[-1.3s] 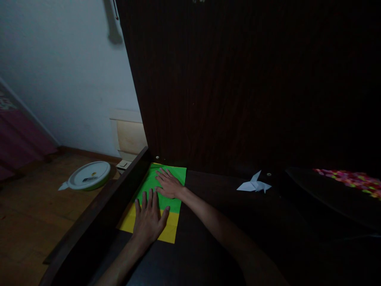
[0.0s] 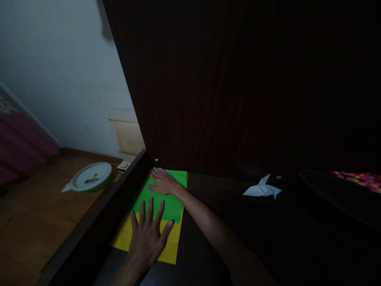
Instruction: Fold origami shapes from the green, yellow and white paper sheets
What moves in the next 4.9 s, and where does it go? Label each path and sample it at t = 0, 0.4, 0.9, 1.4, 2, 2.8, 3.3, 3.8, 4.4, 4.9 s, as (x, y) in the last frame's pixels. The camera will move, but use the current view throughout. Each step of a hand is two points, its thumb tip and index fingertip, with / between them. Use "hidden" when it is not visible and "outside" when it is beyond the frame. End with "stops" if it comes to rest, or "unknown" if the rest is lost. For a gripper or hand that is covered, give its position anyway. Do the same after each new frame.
white folded origami paper: (262, 189) (262, 189) (262, 189) (262, 189) (262, 189) (262, 189) (262, 189) (262, 189) (262, 189) (263, 198)
left hand: (167, 221)/(163, 202) (165, 220)/(163, 202) (165, 218)/(154, 202) (165, 220)/(156, 202) (164, 218)/(154, 202) (163, 217)/(155, 200) (166, 217)/(159, 200) (168, 214)/(161, 197) (166, 215)/(165, 200) (193, 219)/(186, 194)
right hand: (146, 188)/(148, 174) (164, 189)/(160, 177) (164, 189)/(159, 177) (149, 189)/(149, 174) (159, 189)/(159, 176) (169, 189)/(167, 176) (250, 204)/(238, 192) (293, 209)/(283, 198) (273, 199)/(267, 186) (276, 202)/(270, 190)

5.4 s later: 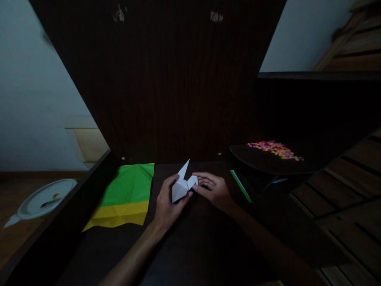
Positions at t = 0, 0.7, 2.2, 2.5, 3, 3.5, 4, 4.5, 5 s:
white folded origami paper: (183, 184) (181, 187) (184, 193) (180, 195) (181, 190) (184, 186) (186, 179) (180, 189) (185, 190)
left hand: (188, 193)/(178, 176) (183, 196)/(178, 179) (170, 197)/(180, 183) (176, 193)/(173, 181) (175, 185)/(172, 182) (172, 181)/(168, 178) (168, 187)/(164, 182) (177, 184)/(176, 176) (182, 184)/(181, 191)
right hand: (193, 188)/(191, 175) (198, 182)/(192, 179) (190, 184)/(194, 191) (185, 190)/(189, 195) (190, 191)/(184, 190) (196, 188)/(188, 186) (195, 177)/(195, 184) (188, 189)/(184, 188) (189, 193)/(191, 186)

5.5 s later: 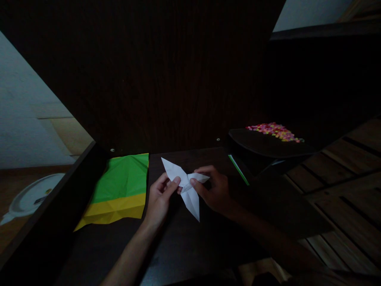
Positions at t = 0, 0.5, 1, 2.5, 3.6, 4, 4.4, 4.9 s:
white folded origami paper: (186, 184) (176, 185) (169, 186) (170, 169) (163, 163) (164, 165) (168, 166) (165, 171)
left hand: (180, 179)/(181, 175) (169, 180)/(171, 173) (162, 181)/(163, 177) (160, 178)/(160, 177) (167, 177)/(166, 180) (167, 183)/(166, 182) (168, 183)/(165, 174) (171, 185)/(168, 179)
right hand: (193, 180)/(196, 174) (185, 173)/(190, 168) (185, 172)/(189, 169) (180, 177)/(183, 183) (179, 176)/(170, 169) (176, 180)/(176, 177) (178, 185)/(178, 178) (176, 188)/(181, 183)

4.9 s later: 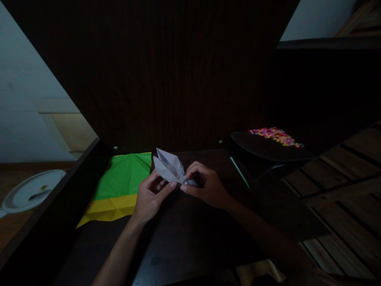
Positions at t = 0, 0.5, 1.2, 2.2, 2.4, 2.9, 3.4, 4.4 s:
white folded origami paper: (172, 169) (170, 166) (176, 170) (179, 171) (179, 174) (176, 175) (171, 173) (170, 171)
left hand: (178, 183)/(175, 178) (177, 177)/(171, 174) (174, 176)/(171, 173) (171, 174)/(164, 170) (171, 175)/(166, 172) (173, 177)/(166, 176) (171, 178)/(171, 171) (174, 177)/(170, 174)
right hand: (182, 187)/(187, 182) (187, 177)/(190, 180) (185, 179)/(186, 175) (189, 174)/(191, 166) (188, 174)/(190, 166) (184, 183)/(181, 172) (180, 187)/(174, 170) (180, 185)/(182, 175)

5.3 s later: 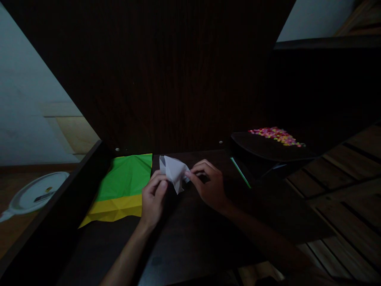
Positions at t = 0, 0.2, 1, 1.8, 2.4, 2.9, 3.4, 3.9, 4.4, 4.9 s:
white folded origami paper: (175, 172) (177, 173) (183, 172) (178, 175) (183, 172) (185, 174) (184, 171) (184, 173) (184, 169) (185, 168)
right hand: (188, 172)/(190, 176) (191, 173)/(194, 177) (195, 177)/(194, 184) (193, 180)/(187, 181) (191, 173)/(192, 171) (192, 172)/(191, 172) (183, 173)/(188, 170) (183, 177)/(189, 171) (187, 168)/(192, 162) (188, 167)/(193, 161)

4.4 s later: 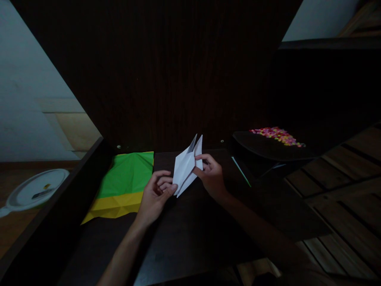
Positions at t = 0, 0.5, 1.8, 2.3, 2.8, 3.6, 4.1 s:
white folded origami paper: (188, 167) (188, 166) (177, 174) (176, 173) (177, 169) (177, 170) (177, 175)
left hand: (179, 185)/(170, 175) (179, 185)/(173, 179) (180, 180)/(168, 170) (175, 183)/(170, 166) (172, 181)/(169, 165) (169, 177)/(169, 185) (166, 177)/(162, 187)
right hand: (190, 166)/(195, 160) (191, 164)/(196, 159) (187, 173)/(185, 166) (185, 173)/(184, 169) (184, 176)/(184, 173) (184, 178)/(184, 163) (185, 172)/(184, 164)

